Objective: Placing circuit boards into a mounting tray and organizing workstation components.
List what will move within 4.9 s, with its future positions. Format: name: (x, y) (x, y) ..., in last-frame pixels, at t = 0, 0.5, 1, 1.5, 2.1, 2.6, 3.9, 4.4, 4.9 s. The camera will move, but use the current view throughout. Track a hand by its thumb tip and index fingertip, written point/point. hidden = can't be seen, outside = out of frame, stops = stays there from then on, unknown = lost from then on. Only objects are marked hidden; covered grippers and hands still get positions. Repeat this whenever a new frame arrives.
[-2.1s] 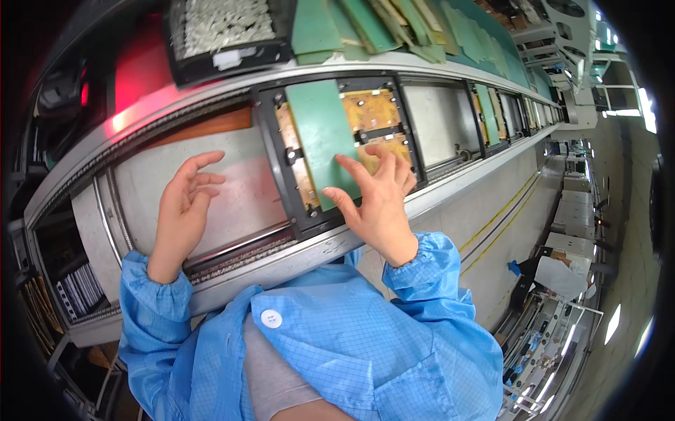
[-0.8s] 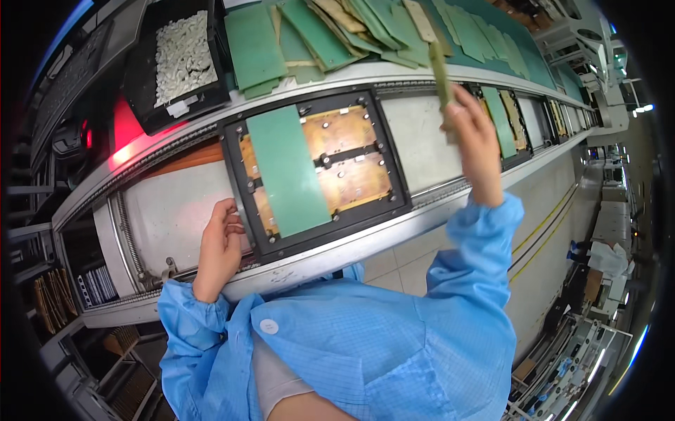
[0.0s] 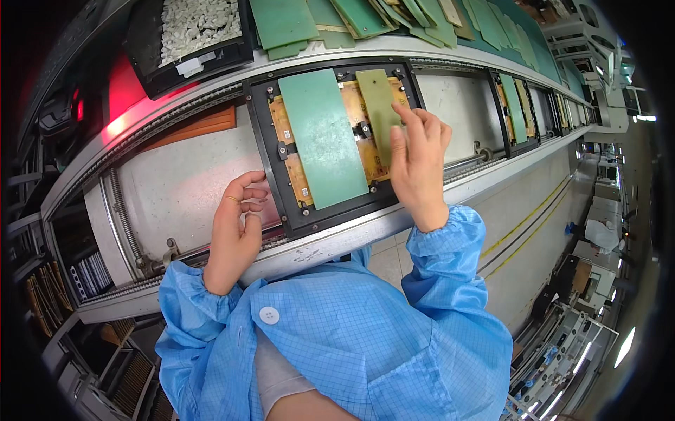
black mounting tray: hidden hidden hidden hidden hidden outside (106, 316) (84, 166) (95, 177)
left hand: (251, 216)/(261, 175) (250, 217)/(263, 173) (253, 219)/(265, 172) (253, 219)/(267, 173) (255, 214)/(272, 169) (219, 206)/(226, 174) (116, 382)/(109, 387) (55, 256)/(38, 226) (65, 241)/(40, 206)
right hand: (389, 131)/(395, 110) (312, 199)/(332, 154) (318, 190)/(343, 147) (364, 162)/(357, 142) (283, 225)/(269, 211) (242, 201)/(242, 171) (115, 292)/(112, 263) (147, 189)/(118, 164) (170, 184)/(140, 151)

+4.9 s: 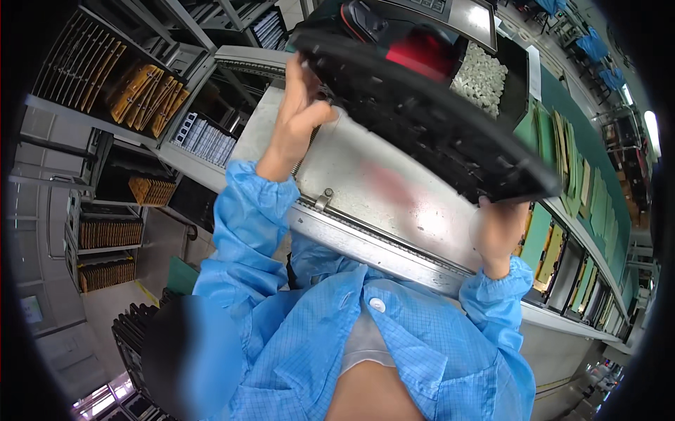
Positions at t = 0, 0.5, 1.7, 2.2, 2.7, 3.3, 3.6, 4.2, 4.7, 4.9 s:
black mounting tray: (417, 118) (390, 176) (383, 178) stops
yellow circuit board strip: hidden hidden hidden hidden (391, 119) (421, 99) (429, 125) (399, 111) (372, 96) (407, 67)
yellow circuit board strip: hidden hidden hidden hidden (304, 87) (385, 94) (375, 117) (332, 117) (308, 106) (281, 119)
left hand: (328, 109)/(320, 47) (349, 124)/(347, 114) unknown
right hand: (481, 199)/(504, 169) (447, 213)/(455, 182) (468, 178)/(458, 167) (479, 176)/(476, 165) (495, 144)/(409, 113) (424, 86)/(423, 74) (428, 117)/(425, 89) (386, 131)/(399, 91) (370, 111)/(387, 102) (408, 94)/(423, 86)

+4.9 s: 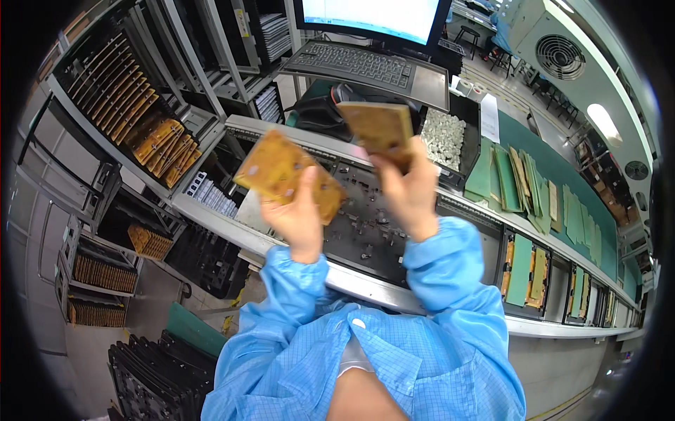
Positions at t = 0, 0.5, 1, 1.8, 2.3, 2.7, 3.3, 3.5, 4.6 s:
yellow circuit board strip: (380, 135) (385, 189) (379, 202) (395, 211) stops
yellow circuit board strip: (288, 177) (221, 227) (223, 225) (306, 218) (375, 239) (372, 239) (380, 248) stops
left hand: (309, 170)/(280, 157) (218, 209)/(190, 206) (220, 207)/(196, 206) (319, 214)/(298, 195) (239, 217)/(237, 205) (341, 240)/(338, 212) (360, 274)/(362, 231) (359, 272)/(361, 231) (369, 276)/(375, 244)
right hand: (381, 155)/(392, 148) (385, 183)/(387, 165) (379, 198)/(377, 180) (366, 239)/(363, 203) (396, 231)/(387, 219) (403, 263)/(397, 242) (401, 282)/(397, 257) (414, 276)/(409, 256) (417, 276)/(409, 258)

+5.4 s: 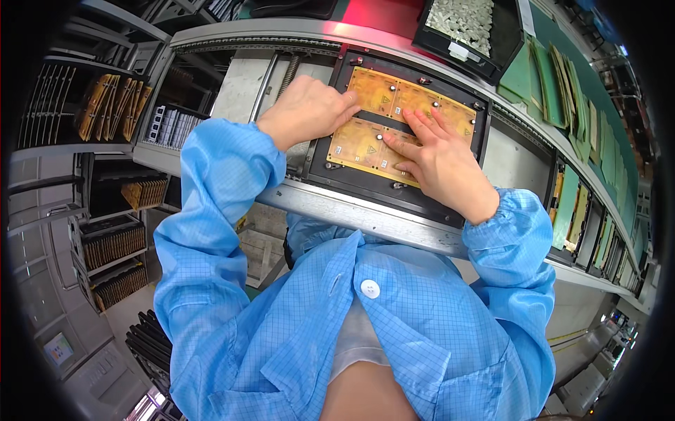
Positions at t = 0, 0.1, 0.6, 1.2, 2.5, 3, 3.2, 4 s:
left hand: (355, 111)/(339, 100) (357, 106)/(336, 104) (374, 141)/(355, 98) (348, 150)/(347, 117) (359, 182)/(355, 159) (390, 147)/(389, 109) (392, 144)/(389, 107) (365, 68)/(367, 57)
right hand: (405, 166)/(388, 136) (403, 166)/(388, 137) (420, 136)/(438, 122) (431, 163)/(446, 165) (474, 206)/(469, 199) (472, 156)/(478, 151) (473, 150)/(482, 152) (481, 109)/(491, 117)

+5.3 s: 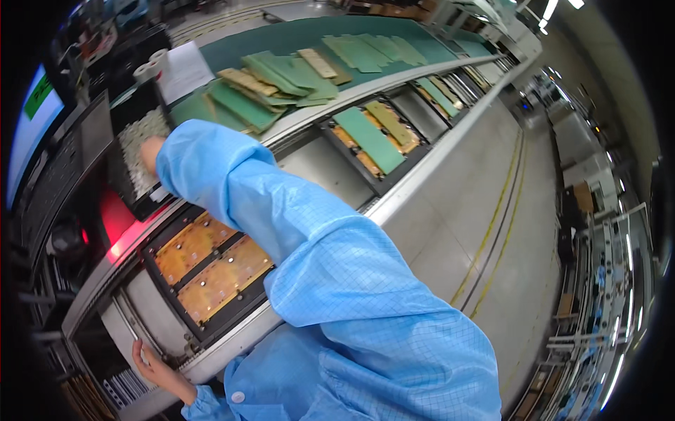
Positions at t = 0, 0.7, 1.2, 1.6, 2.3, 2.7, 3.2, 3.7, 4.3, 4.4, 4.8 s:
small white connectors: hidden hidden (155, 174) (195, 245) stops
small white connectors: hidden hidden hidden hidden (166, 154) (164, 155) (161, 186) (283, 179) (260, 194) (262, 194) (206, 208)
left hand: (141, 341)/(138, 335) (136, 344)/(135, 337) (149, 339)/(144, 335) (149, 340)/(147, 336) (147, 341)/(145, 336) (147, 338)/(147, 335) (148, 340)/(147, 337) (151, 301)/(146, 293) (192, 242)/(185, 234) (192, 242)/(184, 234) (179, 246)/(177, 237)
right hand: (164, 160)/(162, 155) (153, 165)/(152, 162) (166, 177)/(166, 175) (172, 207)/(171, 200) (154, 154)/(155, 152) (149, 150)/(147, 152) (160, 181)/(151, 183) (277, 162)/(273, 170) (257, 181)/(253, 192) (257, 181)/(253, 191) (213, 206)/(203, 207)

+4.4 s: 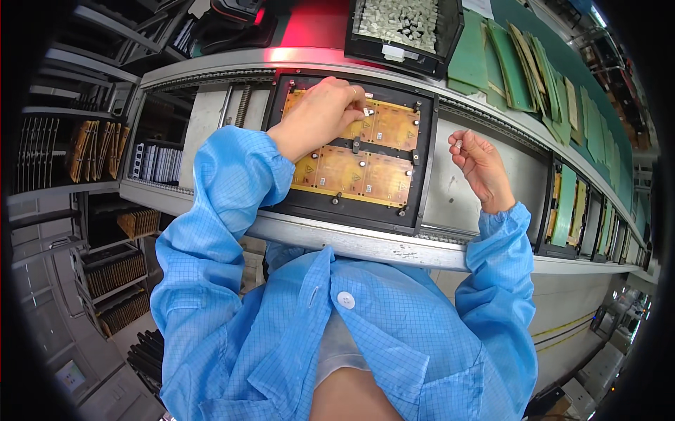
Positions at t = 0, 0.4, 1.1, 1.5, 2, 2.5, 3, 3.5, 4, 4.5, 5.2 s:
small white connectors: (458, 143) (405, 103) hidden hidden hidden (416, 124) (393, 154) (392, 158) (337, 140) hidden hidden
left hand: (362, 115)/(360, 103) (351, 108)/(355, 98) (287, 124)/(297, 116) (343, 98)/(349, 92) (347, 98)/(352, 93) (332, 121)/(357, 101) (336, 110)/(359, 97) (345, 112)/(345, 105) (304, 132)/(305, 121) (305, 143)/(306, 135) (311, 151)/(311, 145)
right hand: (466, 130)/(452, 133) (413, 109)/(403, 100) (391, 99)/(386, 88) (398, 93)/(399, 84) (448, 121)/(439, 113) (426, 135)/(421, 124) (404, 158)/(401, 152) (403, 160)/(399, 153) (342, 141)/(347, 133) (394, 132)/(388, 121) (394, 140)/(387, 131)

